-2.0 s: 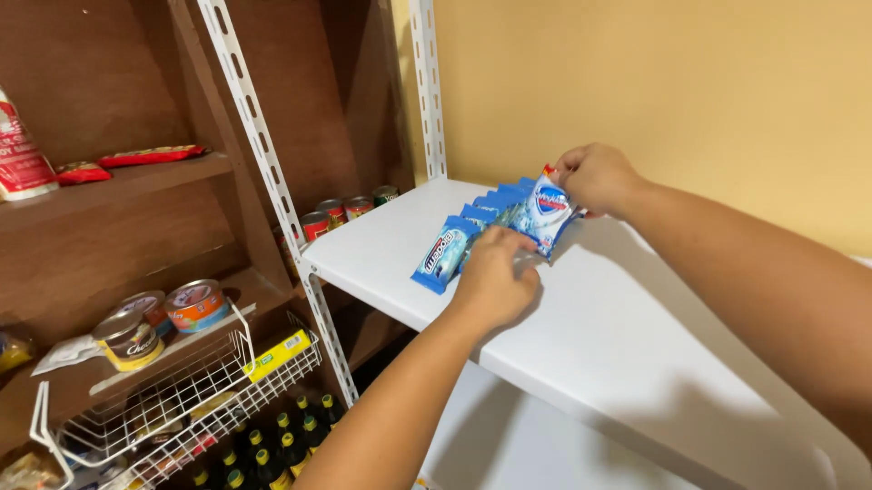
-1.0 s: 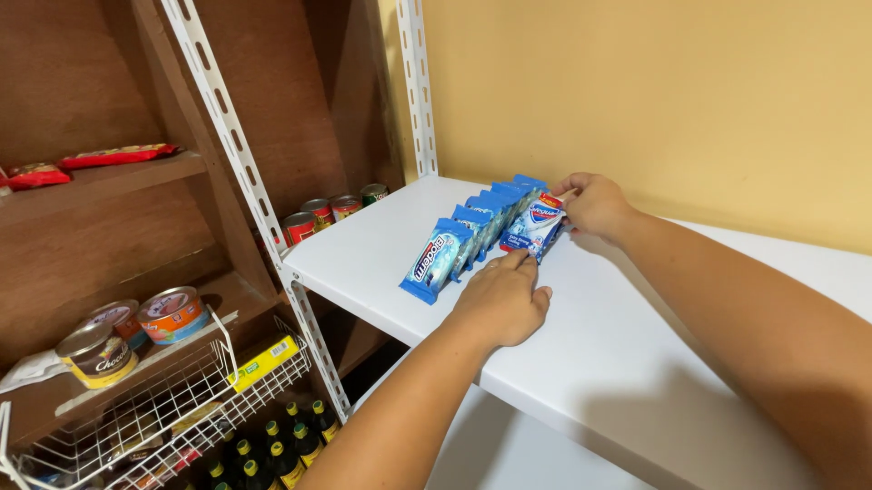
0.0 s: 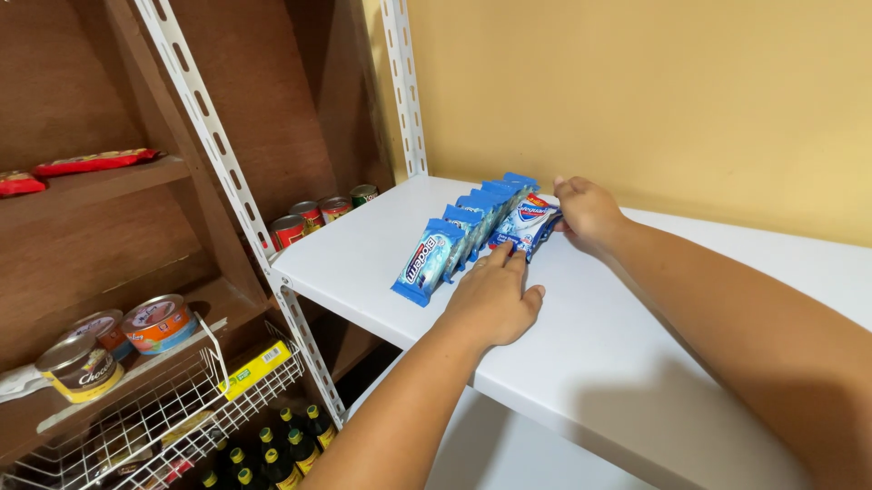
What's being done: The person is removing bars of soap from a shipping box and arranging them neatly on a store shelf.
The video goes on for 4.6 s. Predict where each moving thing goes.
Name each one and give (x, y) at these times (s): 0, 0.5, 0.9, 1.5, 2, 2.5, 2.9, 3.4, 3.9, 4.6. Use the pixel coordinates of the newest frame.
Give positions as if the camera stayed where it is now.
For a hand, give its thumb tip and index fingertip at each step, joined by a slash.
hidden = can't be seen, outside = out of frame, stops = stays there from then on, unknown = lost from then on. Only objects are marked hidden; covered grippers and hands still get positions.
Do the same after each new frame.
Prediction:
blue and white Safeguard soap pack: (527, 225) (526, 222) (528, 224) (529, 220) (526, 224) (526, 221) (524, 221) (543, 237) (532, 226) (532, 226)
left hand: (537, 289)/(514, 252) (539, 288)/(515, 252) (540, 290)/(515, 252) (540, 291)/(516, 252) (539, 288)/(512, 255) (536, 288)/(510, 259) (535, 284)/(510, 259) (535, 293)/(531, 265) (613, 395)/(622, 364) outside
right hand: (557, 180)/(553, 197) (547, 179)/(546, 202) (559, 178)/(556, 202) (557, 198)/(554, 205) (546, 197)/(559, 195) (555, 197)/(548, 190) (557, 189)/(559, 179) (589, 193)/(603, 177) (705, 273)/(702, 253) outside

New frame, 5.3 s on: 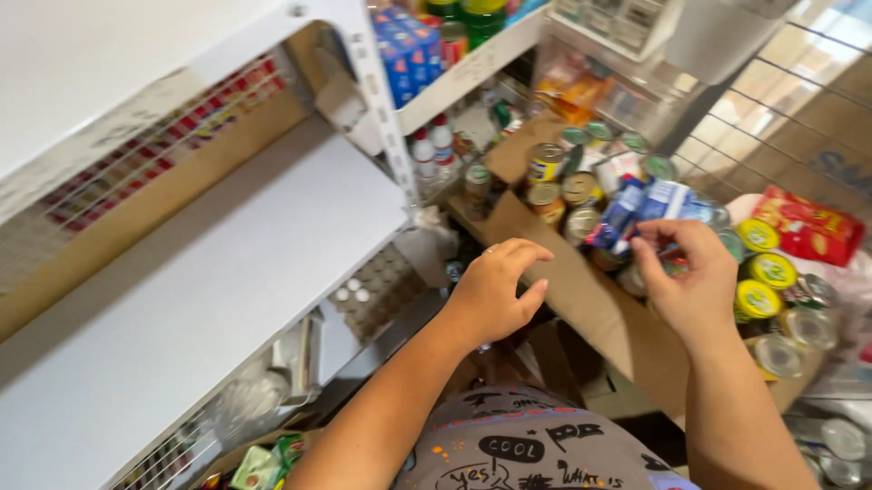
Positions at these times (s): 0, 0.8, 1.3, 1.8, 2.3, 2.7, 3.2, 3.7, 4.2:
blue and white Safeguard soap pack: (668, 204) (690, 203) (608, 219) (420, 277) (273, 393) (192, 479) outside outside outside
left hand: (541, 287)/(547, 259) (600, 272)/(602, 232) (565, 235)/(567, 222) (384, 298)/(394, 282) (196, 444)/(249, 410) outside outside outside outside
right hand: (641, 240)/(644, 230) (696, 225)/(706, 226) (659, 222)/(669, 222) (453, 234)/(447, 230) (295, 326)/(306, 339) (186, 398)/(199, 412) outside outside outside

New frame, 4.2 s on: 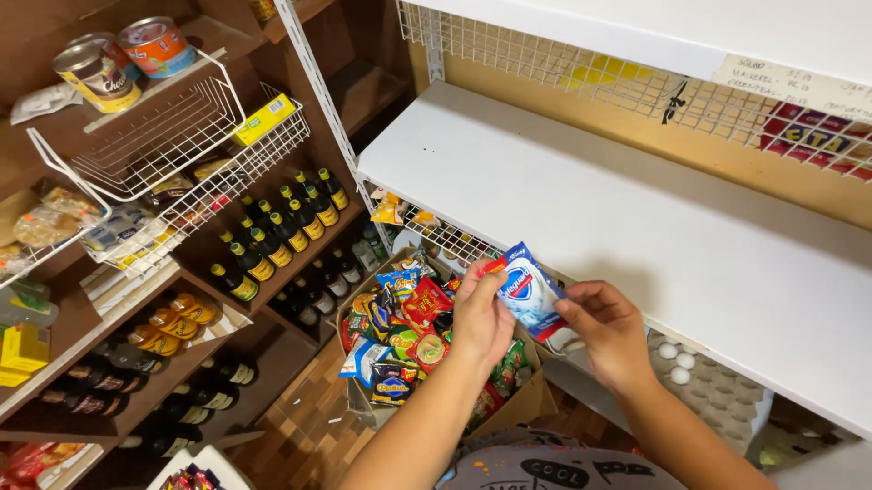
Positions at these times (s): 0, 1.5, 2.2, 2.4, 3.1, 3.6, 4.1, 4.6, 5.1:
blue and white Safeguard soap pack: (526, 291) (540, 310) (537, 280) (539, 267) (517, 69) outside outside outside outside
left hand: (500, 271)/(497, 262) (546, 256)/(550, 253) (552, 305)/(536, 302) (545, 295)/(532, 296) (459, 142)/(453, 99) (455, 47)/(457, 8) (478, 44)/(466, 4) (478, 41)/(463, 4) (475, 35)/outside
right hand: (563, 307)/(562, 295) (551, 319)/(542, 303) (556, 251)/(542, 240) (554, 226)/(551, 228) outside/(541, 1) outside outside outside outside

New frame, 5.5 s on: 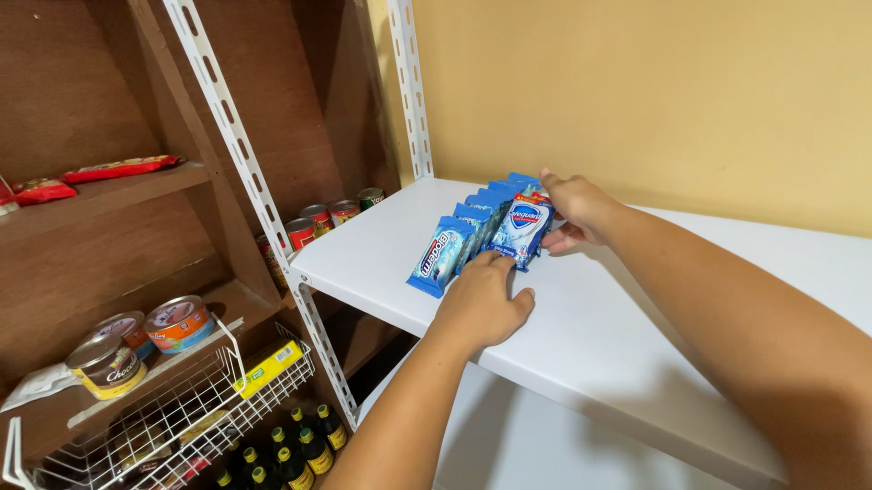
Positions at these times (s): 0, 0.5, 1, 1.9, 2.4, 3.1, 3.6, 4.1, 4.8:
blue and white Safeguard soap pack: (522, 227) (526, 238) (543, 249) stops
left hand: (530, 295)/(508, 263) (520, 291)/(515, 265) (575, 341)/(590, 322) unknown
right hand: (545, 169)/(548, 200) (560, 162)/(573, 182) (633, 230)/(639, 248) unknown

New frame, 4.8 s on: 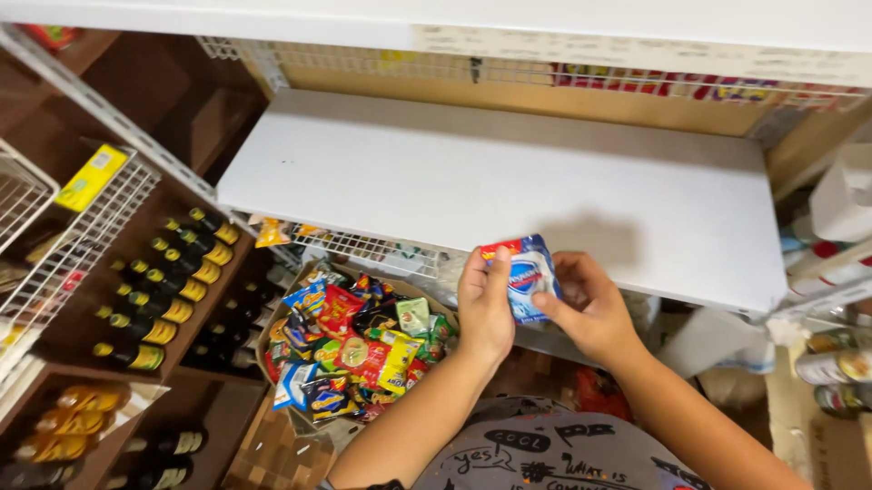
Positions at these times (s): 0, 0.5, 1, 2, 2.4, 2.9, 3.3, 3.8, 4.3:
blue and white Safeguard soap pack: (523, 279) (437, 295) (404, 295) (431, 315) (437, 311) (424, 306) (412, 299) (339, 232) outside
left hand: (497, 253)/(509, 251) (417, 251)/(417, 249) (364, 261)/(364, 257) (451, 323)/(455, 323) (436, 309)/(454, 315) (404, 312)/(437, 310) (427, 320)/(436, 305) (372, 257)/(382, 234) (194, 115)/(147, 63)
right hand: (544, 293)/(551, 266) (467, 312)/(469, 288) (481, 282)/(483, 283) (457, 267)/(447, 242) (451, 262)/(449, 266) (453, 248)/(445, 258) (445, 240)/(451, 253) (381, 172)/(384, 174) outside

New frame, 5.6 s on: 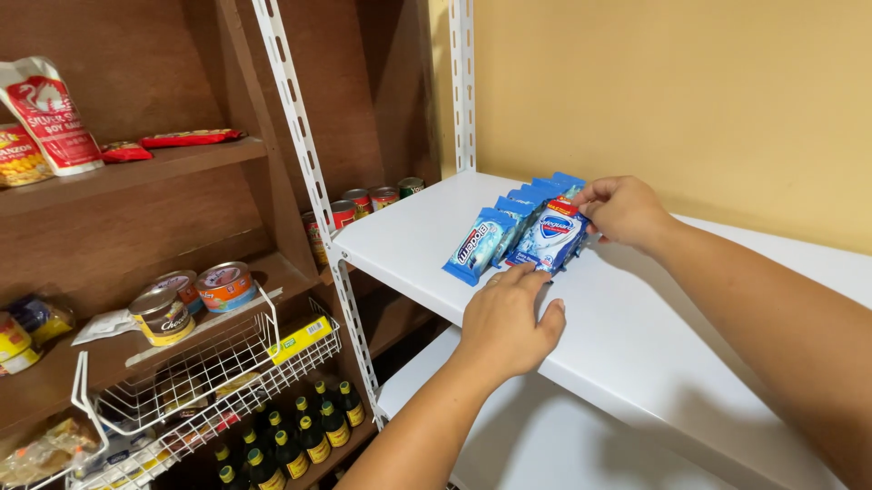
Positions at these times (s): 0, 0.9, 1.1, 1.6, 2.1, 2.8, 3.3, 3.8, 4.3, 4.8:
blue and white Safeguard soap pack: (549, 237) (557, 255) (557, 255) (557, 255) hidden hidden hidden hidden hidden hidden
left hand: (557, 305)/(544, 276) (584, 341)/(583, 309) (621, 362)/(622, 332) outside outside unknown
right hand: (585, 207)/(576, 210) (609, 237)/(603, 234) (654, 255)/(650, 250) outside unknown

